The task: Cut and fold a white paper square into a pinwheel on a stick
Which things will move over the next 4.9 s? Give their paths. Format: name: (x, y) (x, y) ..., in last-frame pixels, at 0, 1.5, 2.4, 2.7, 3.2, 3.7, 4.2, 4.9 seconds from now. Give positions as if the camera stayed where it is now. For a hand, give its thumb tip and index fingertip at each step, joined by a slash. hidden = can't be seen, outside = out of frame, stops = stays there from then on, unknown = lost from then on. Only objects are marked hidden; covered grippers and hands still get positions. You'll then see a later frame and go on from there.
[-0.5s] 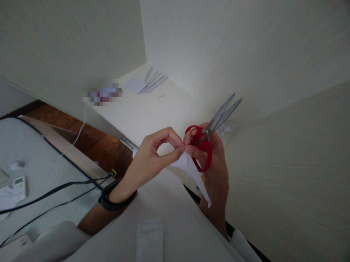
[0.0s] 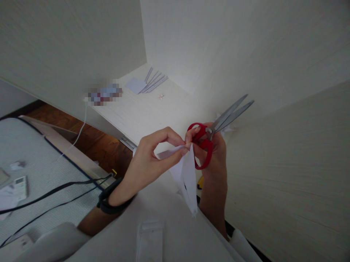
red-handled scissors: (211, 132) (180, 141) (179, 142) (180, 142) (180, 143) (181, 143) (190, 139) (191, 141)
white paper square with diagonal cuts: (184, 169) (160, 161) (157, 160) (156, 160) (156, 162) (156, 162) (156, 161) (175, 167)
left hand: (187, 148)/(184, 148) (177, 137)/(172, 139) (171, 133)/(169, 137) (169, 134)/(169, 136) (172, 132)/(169, 136) (172, 133)/(169, 136) (168, 132)/(168, 135) (180, 141)/(178, 141)
right hand: (187, 142)/(200, 134) (167, 151)/(180, 140) (171, 152)/(180, 140) (168, 153)/(182, 141) (171, 154)/(181, 141) (173, 153)/(184, 142) (172, 151)/(188, 135) (173, 147)/(186, 136)

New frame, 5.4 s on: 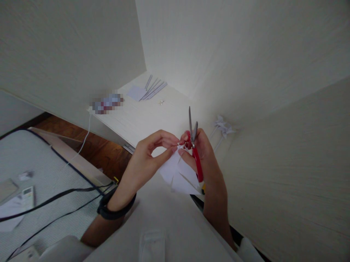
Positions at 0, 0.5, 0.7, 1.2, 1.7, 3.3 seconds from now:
red-handled scissors: (194, 145) (195, 144) (195, 144) (198, 140) (201, 137) (224, 130)
white paper square with diagonal cuts: (178, 172) (176, 174) (177, 174) (177, 173) (180, 173) (182, 154)
left hand: (179, 146)/(180, 144) (180, 148)/(181, 148) (179, 147)/(179, 149) (180, 147)/(180, 149) (182, 153)/(182, 142) (184, 151)/(179, 139)
right hand: (178, 152)/(186, 140) (179, 150)/(186, 140) (179, 153)/(184, 141) (179, 149)/(188, 141) (180, 147)/(190, 138) (206, 134)/(209, 134)

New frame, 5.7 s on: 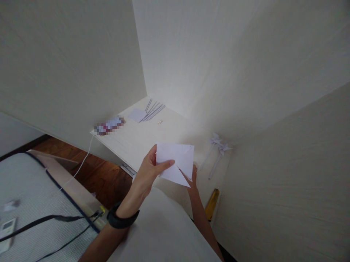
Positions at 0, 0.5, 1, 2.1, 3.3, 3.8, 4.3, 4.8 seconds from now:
white paper square with diagonal cuts: (176, 162) (170, 156) (170, 155) (168, 160) (176, 165) stops
left hand: (176, 160)/(170, 149) (170, 153)/(165, 144) (171, 151)/(165, 146) (171, 153)/(164, 148) (179, 165)/(171, 154) (180, 167)/(174, 155) (177, 165)/(171, 153) (176, 165)/(171, 153)

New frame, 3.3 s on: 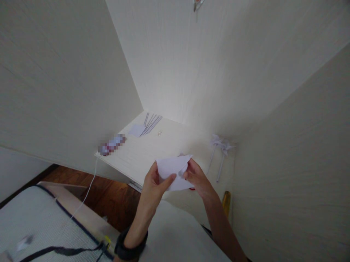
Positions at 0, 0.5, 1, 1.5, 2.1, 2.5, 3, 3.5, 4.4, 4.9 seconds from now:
left hand: (177, 172)/(170, 163) (178, 174)/(172, 164) (176, 173)/(169, 162) (175, 173)/(169, 162) (175, 172)/(167, 165) (177, 173)/(169, 165) (171, 171)/(163, 163) (172, 170)/(162, 166) stops
right hand: (183, 175)/(178, 161) (179, 170)/(181, 161) (177, 171)/(181, 162) (177, 172)/(180, 161) (175, 173)/(180, 161) (174, 174)/(180, 161) (179, 170)/(180, 162) (177, 169)/(180, 163) (175, 170)/(179, 161) (173, 171)/(178, 163)

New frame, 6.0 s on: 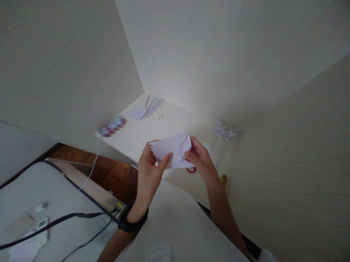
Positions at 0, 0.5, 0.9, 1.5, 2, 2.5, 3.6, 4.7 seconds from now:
white paper square with diagonal cuts: (174, 151) (176, 154) (175, 154) (174, 153) (163, 147) (162, 146) (166, 148) (169, 149)
left hand: (172, 152)/(164, 147) (175, 155)/(168, 149) (174, 154)/(168, 145) (175, 153)/(166, 148) (162, 146)/(151, 143) (162, 147)/(153, 144) (167, 150)/(156, 145) (171, 153)/(164, 144)
right hand: (182, 152)/(182, 145) (178, 149)/(183, 146) (177, 150)/(182, 144) (177, 149)/(182, 144) (169, 164)/(176, 145) (167, 165)/(168, 162) (174, 154)/(174, 157) (175, 150)/(176, 155)

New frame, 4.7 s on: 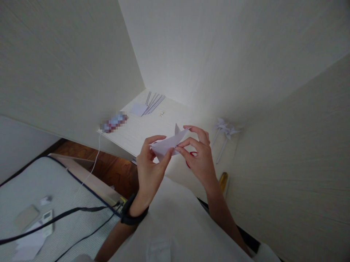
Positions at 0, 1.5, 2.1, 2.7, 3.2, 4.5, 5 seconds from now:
white paper square with diagonal cuts: (171, 144) (170, 145) (171, 145) (171, 147) (173, 148) (175, 149) (175, 152)
left hand: (173, 148)/(165, 139) (172, 149)/(161, 141) (172, 149)/(162, 142) (172, 149)/(163, 145) (173, 151)/(164, 147) (173, 151)/(166, 147) (173, 153)/(167, 143)
right hand: (177, 145)/(178, 149) (178, 147)/(177, 148) (178, 146)/(178, 147) (178, 147)/(179, 144) (184, 142)/(191, 126) (192, 136)/(191, 136) (186, 144)/(185, 146)

